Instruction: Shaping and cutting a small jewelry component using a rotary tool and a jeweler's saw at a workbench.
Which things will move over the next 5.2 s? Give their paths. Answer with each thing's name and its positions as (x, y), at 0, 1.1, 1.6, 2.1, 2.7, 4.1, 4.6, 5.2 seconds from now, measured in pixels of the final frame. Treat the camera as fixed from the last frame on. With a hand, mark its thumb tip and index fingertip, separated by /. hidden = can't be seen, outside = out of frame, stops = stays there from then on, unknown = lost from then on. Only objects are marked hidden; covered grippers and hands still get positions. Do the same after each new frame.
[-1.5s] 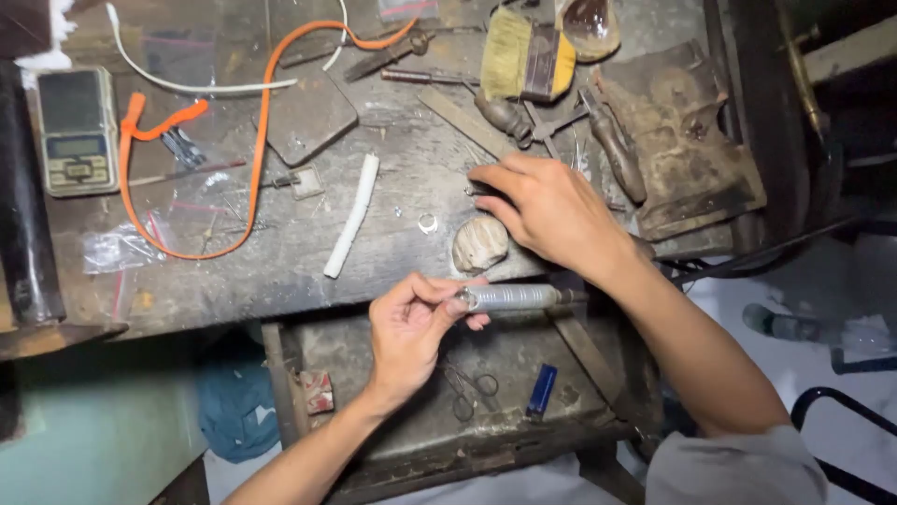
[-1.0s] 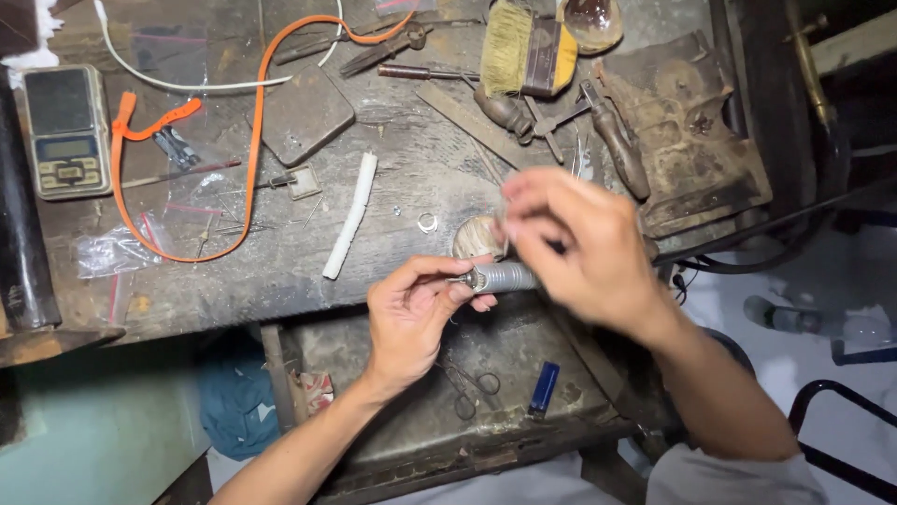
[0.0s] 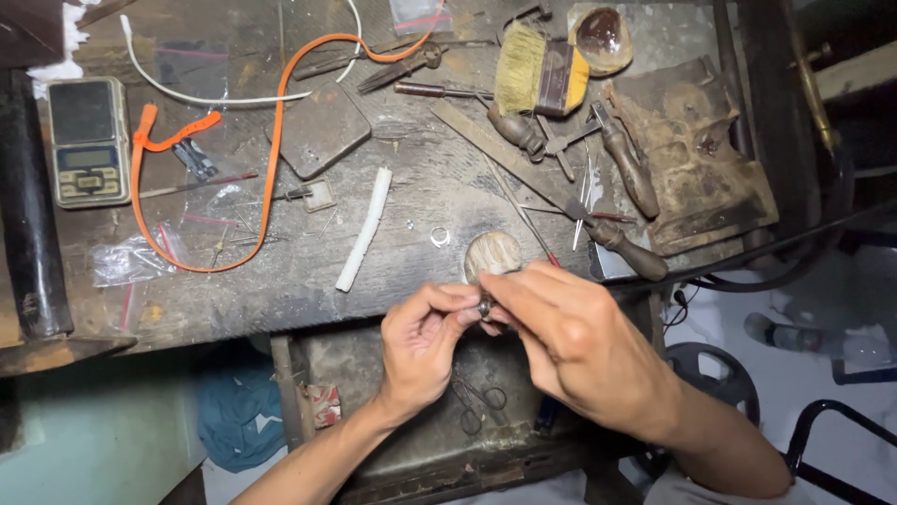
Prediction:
gray ribbed rotary tool handpiece: (486, 304) (517, 292) (534, 298) (524, 287) (528, 292) (524, 294) (521, 295) (509, 287)
rotary bit with pale tip: hidden hidden (185, 228) (427, 258) (485, 280) (470, 279) (484, 289) (478, 281)
left hand: (472, 313)/(472, 310) (316, 242)/(311, 234) (179, 239)/(186, 220) (434, 261)/(415, 236) (474, 284)/(482, 271) (459, 278)/(465, 273) (486, 292)/(487, 284) (495, 295)/(485, 273)
right hand: (497, 315)/(480, 278) (550, 306)/(504, 298) (547, 309)/(511, 300) (518, 298)/(526, 256) (520, 306)/(532, 261) (517, 310)/(525, 266) (514, 311)/(522, 267) (505, 294)/(502, 264)

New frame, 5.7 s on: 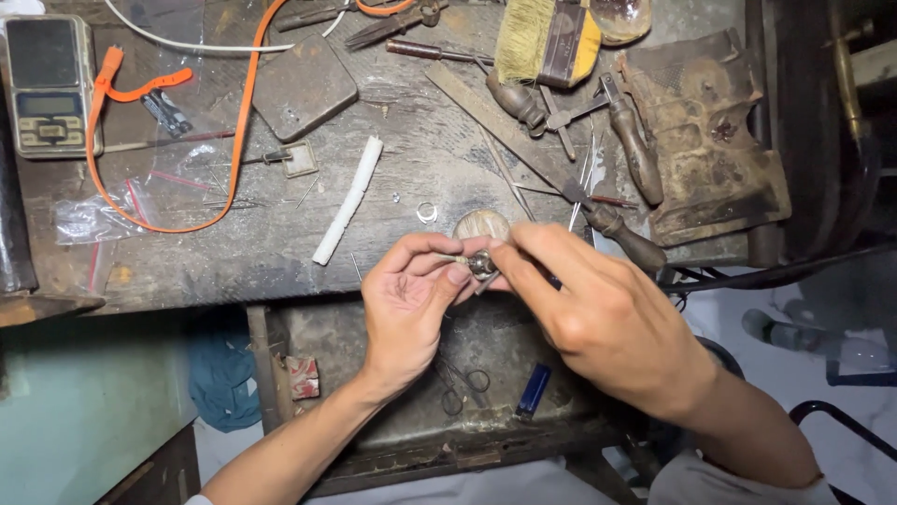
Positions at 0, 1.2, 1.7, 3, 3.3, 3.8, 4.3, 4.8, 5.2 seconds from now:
gray ribbed rotary tool handpiece: (484, 265) (484, 264) (489, 274) (494, 277) (511, 283) (492, 270) (566, 231) stops
T-shaped metal chuck key: hidden hidden (512, 263) (510, 279) (512, 252) (513, 159) stops
rotary bit with pale tip: (457, 260) (459, 258) (461, 267) (464, 273) (454, 276) (454, 260) (529, 201) stops
small silver ring: (426, 212) (426, 212) (426, 212) (426, 212) (426, 212) (426, 212) (439, 199) (507, 183) (510, 190)
left hand: (466, 270)/(458, 251) (473, 272)/(470, 252) (474, 279)/(456, 283) (478, 282)/(465, 290) (473, 283)/(467, 274) (443, 256)/(448, 261) (443, 207)/(446, 192) (511, 198)/(520, 172) (513, 198)/(520, 185)
right hand: (499, 280)/(491, 244) (508, 283)/(488, 242) (508, 279)/(511, 267) (511, 285)/(513, 290) (525, 254)/(516, 249) (494, 283)/(486, 246) (555, 241)/(562, 211) (560, 236)/(567, 219) (560, 234)/(567, 218)

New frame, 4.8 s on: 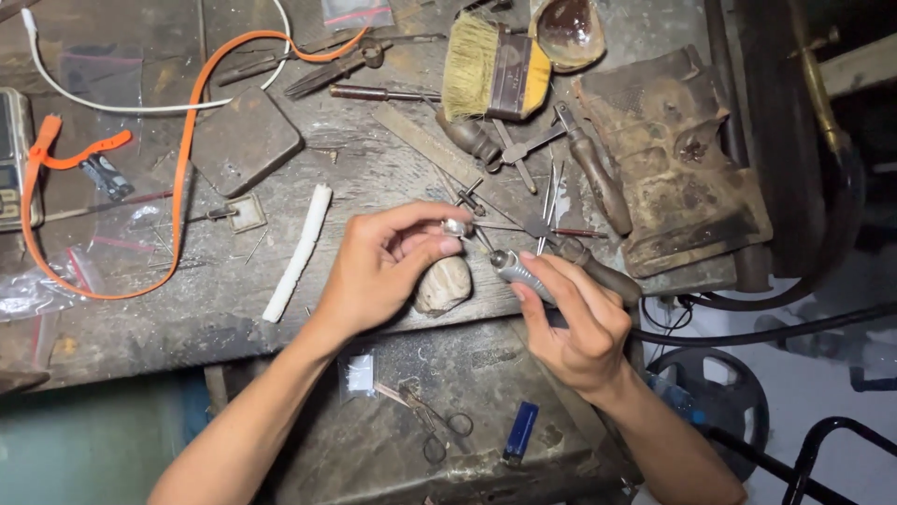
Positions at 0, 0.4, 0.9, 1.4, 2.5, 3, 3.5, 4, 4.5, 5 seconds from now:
left hand: (459, 243)/(467, 214) (459, 244)/(466, 230) (461, 242)/(467, 233) (463, 242)/(469, 233) (462, 239)/(473, 238) (461, 240)/(471, 239) stops

